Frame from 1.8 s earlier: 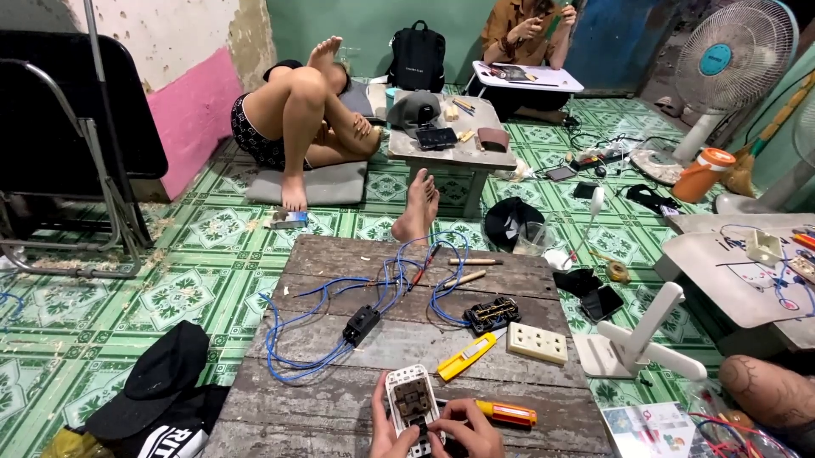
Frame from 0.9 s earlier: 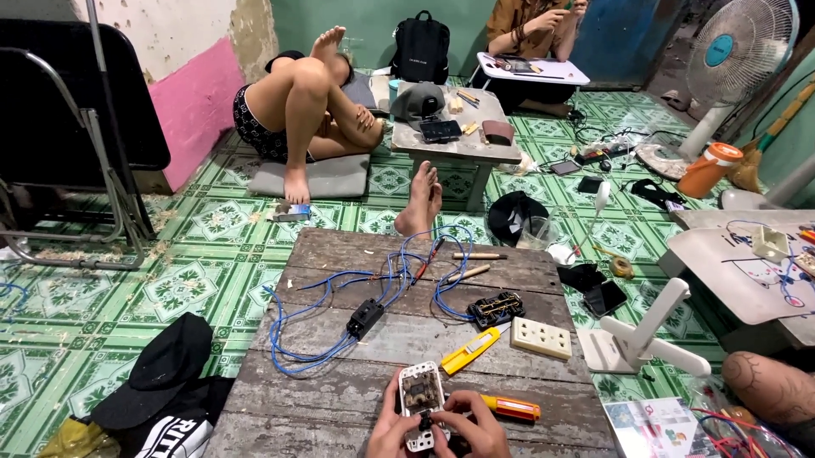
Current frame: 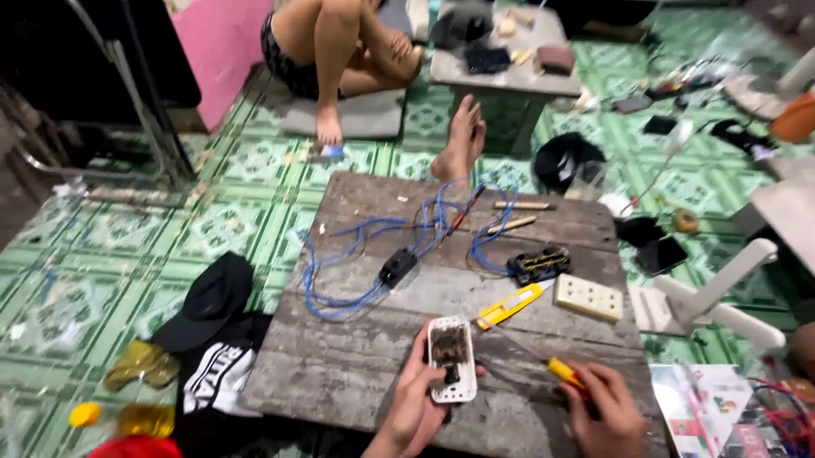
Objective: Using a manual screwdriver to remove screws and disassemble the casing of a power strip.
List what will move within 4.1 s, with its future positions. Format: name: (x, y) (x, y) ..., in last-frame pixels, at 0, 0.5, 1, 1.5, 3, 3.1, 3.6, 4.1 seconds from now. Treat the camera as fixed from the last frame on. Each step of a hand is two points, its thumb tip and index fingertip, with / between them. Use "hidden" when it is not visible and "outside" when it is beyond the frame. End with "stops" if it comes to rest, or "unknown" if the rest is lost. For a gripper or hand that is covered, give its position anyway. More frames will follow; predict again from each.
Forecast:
screwdriver with red and yellow handle: (553, 365) (562, 420) (573, 433) (579, 445) (582, 447) (583, 450) (580, 451) (578, 442)
right hand: (565, 383)/(573, 366) (574, 433)/(580, 413) (591, 442)/(589, 421) outside/(597, 431) outside/(610, 441) outside/(608, 448) outside/(603, 441) outside/(596, 440)

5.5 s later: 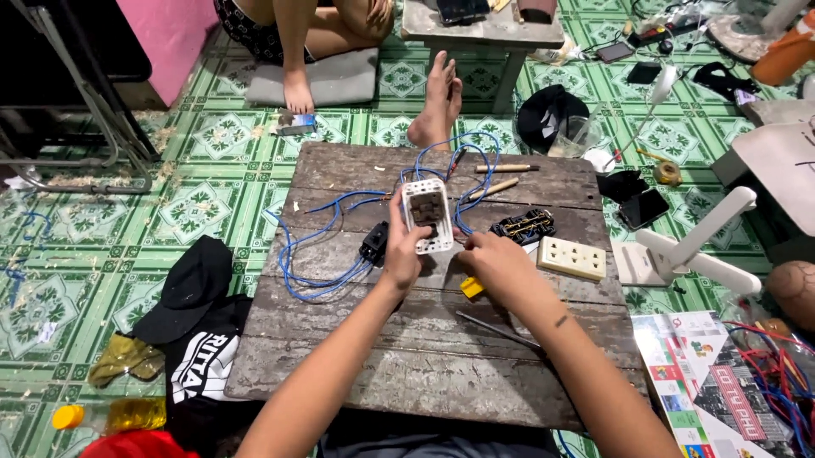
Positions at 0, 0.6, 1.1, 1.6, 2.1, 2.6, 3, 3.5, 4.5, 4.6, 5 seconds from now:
white socket casing with dark internals: (427, 215) (433, 218) (448, 224) (451, 226) (452, 229) (450, 226) (450, 227) (441, 228) (431, 312) (435, 313) (449, 324)
screwdriver with red and yellow handle: (531, 343) (531, 343) (531, 343) (531, 343) (531, 343) (531, 343) (531, 343) (531, 343) (577, 371) (580, 378) (628, 372)
left hand: (431, 232)/(408, 185) (432, 226)/(428, 198) (450, 236)/(433, 211) (461, 250)/(444, 214) (459, 251)/(442, 213) (458, 249)/(440, 212) (457, 250)/(440, 214) (441, 237)/(431, 212) (430, 342)/(431, 288) (431, 340)/(427, 281) (444, 346)/(432, 286)
right hand: (466, 265)/(461, 264) (477, 250)/(481, 247) (479, 241)/(474, 240) (470, 253)/(469, 250) (473, 258)/(470, 254) (471, 253)/(470, 251) (471, 256)/(469, 252) (510, 251)/(494, 234) (589, 390)/(586, 367) (594, 401)/(590, 372) (661, 395)/(676, 383)

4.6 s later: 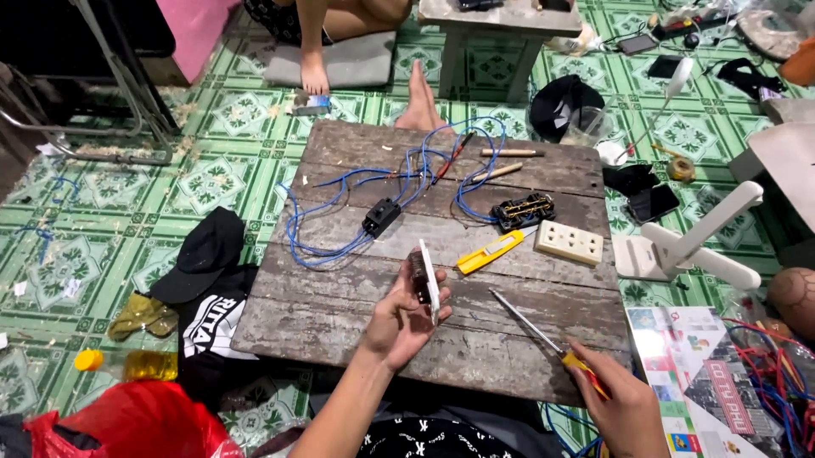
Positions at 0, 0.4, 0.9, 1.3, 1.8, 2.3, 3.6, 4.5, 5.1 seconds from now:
white socket casing with dark internals: (425, 280) (438, 292) (449, 311) (451, 315) stops
screwdriver with red and yellow handle: (565, 356) (608, 349) (586, 359) (572, 351) (576, 358) (572, 359) (552, 366) (562, 349) (560, 349)
left hand: (418, 304)/(420, 251) (431, 311)/(425, 257) (440, 333)/(443, 271) (443, 337)/(451, 280) (448, 338)/(451, 282) stops
right hand: (574, 374)/(572, 347) (634, 367)/(649, 356) (662, 376)/(678, 366) (645, 362)/(655, 351) (649, 363)/(668, 360) (640, 367)/(664, 365) (617, 397)/(679, 383) (632, 375)/(699, 331) (619, 368)/(688, 332)

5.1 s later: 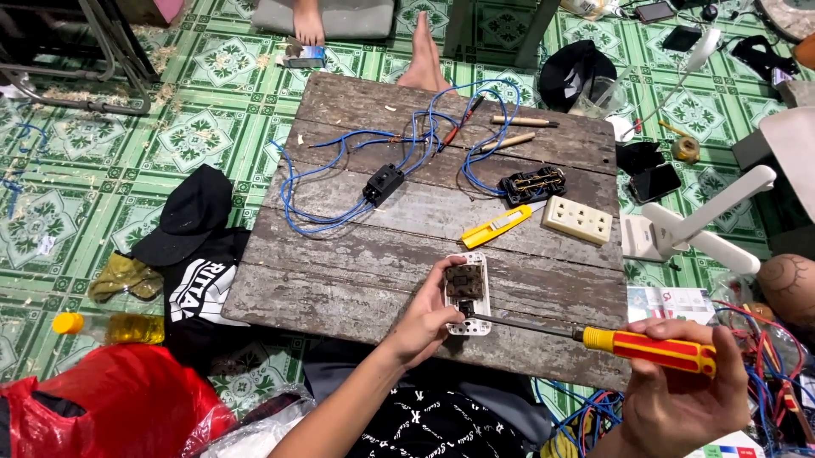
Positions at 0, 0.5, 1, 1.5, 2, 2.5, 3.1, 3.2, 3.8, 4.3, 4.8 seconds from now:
screwdriver with red and yellow handle: (585, 335) (583, 332) (583, 333) (587, 328) (585, 333) (584, 331) (586, 328) (586, 327) (594, 336) (601, 348) (599, 361)
left hand: (462, 319)/(464, 261) (463, 318)/(465, 261) (462, 319)/(465, 260) (462, 319)/(463, 260) (463, 322)/(465, 263) (462, 319)/(465, 262) (461, 320)/(466, 262) (460, 319)/(465, 262) (461, 324)/(466, 261) (472, 328)/(470, 260) (477, 333)/(468, 254)
right hand: (645, 356)/(726, 324) (656, 348)/(742, 317) (659, 355)/(716, 328) (655, 350)/(729, 311) (647, 342)/(717, 312) (638, 352)/(702, 317) (650, 344)/(711, 307) (645, 340)/(707, 305) (653, 341)/(700, 324) (661, 361)/(702, 358) (634, 395)/(632, 356)

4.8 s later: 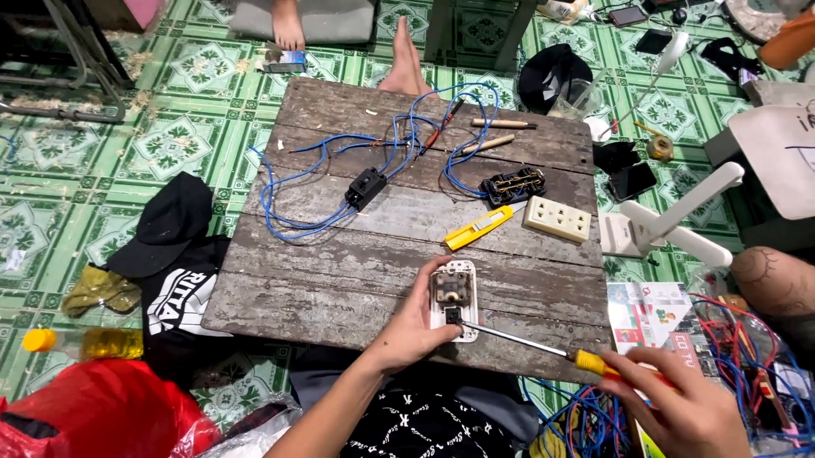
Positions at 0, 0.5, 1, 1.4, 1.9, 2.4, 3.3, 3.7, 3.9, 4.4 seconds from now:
white socket casing with dark internals: (455, 300) (459, 310) stops
screwdriver with red and yellow handle: (577, 358) (580, 378) (583, 373) (583, 380) (581, 385) (583, 386) (586, 377) stops
left hand: (458, 335)/(448, 257) (461, 344)/(467, 272) (466, 345)/(463, 268) (465, 347)/(464, 274) (465, 350)/(469, 277) (468, 346)/(466, 272) stops
right hand: (611, 389)/(608, 352) (618, 401)/(590, 364) (613, 405)/(593, 360) (626, 403)/(589, 365) (610, 417)/(586, 373) (598, 415)/(588, 377) (599, 400)/(602, 372) (602, 406)/(589, 361) (601, 413)/(591, 372) (605, 400)/(600, 369)

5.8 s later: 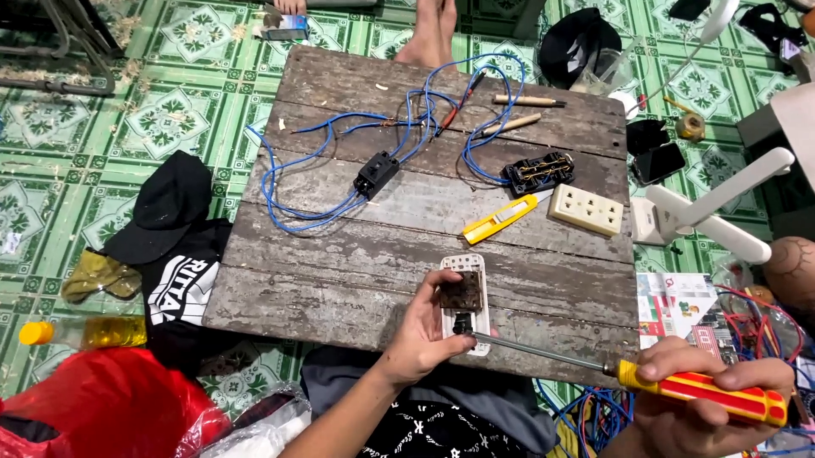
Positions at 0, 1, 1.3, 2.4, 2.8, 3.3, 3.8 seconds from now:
screwdriver with red and yellow handle: (619, 371) (606, 347) (601, 340) (595, 333) (587, 333) (589, 338) (591, 343)
right hand: (717, 408)/(724, 377) (691, 371)/(733, 338) (674, 366)/(808, 347) (687, 359)/(761, 325) (702, 356)/(759, 319) (707, 362)/(757, 313) (707, 382)/(770, 326)

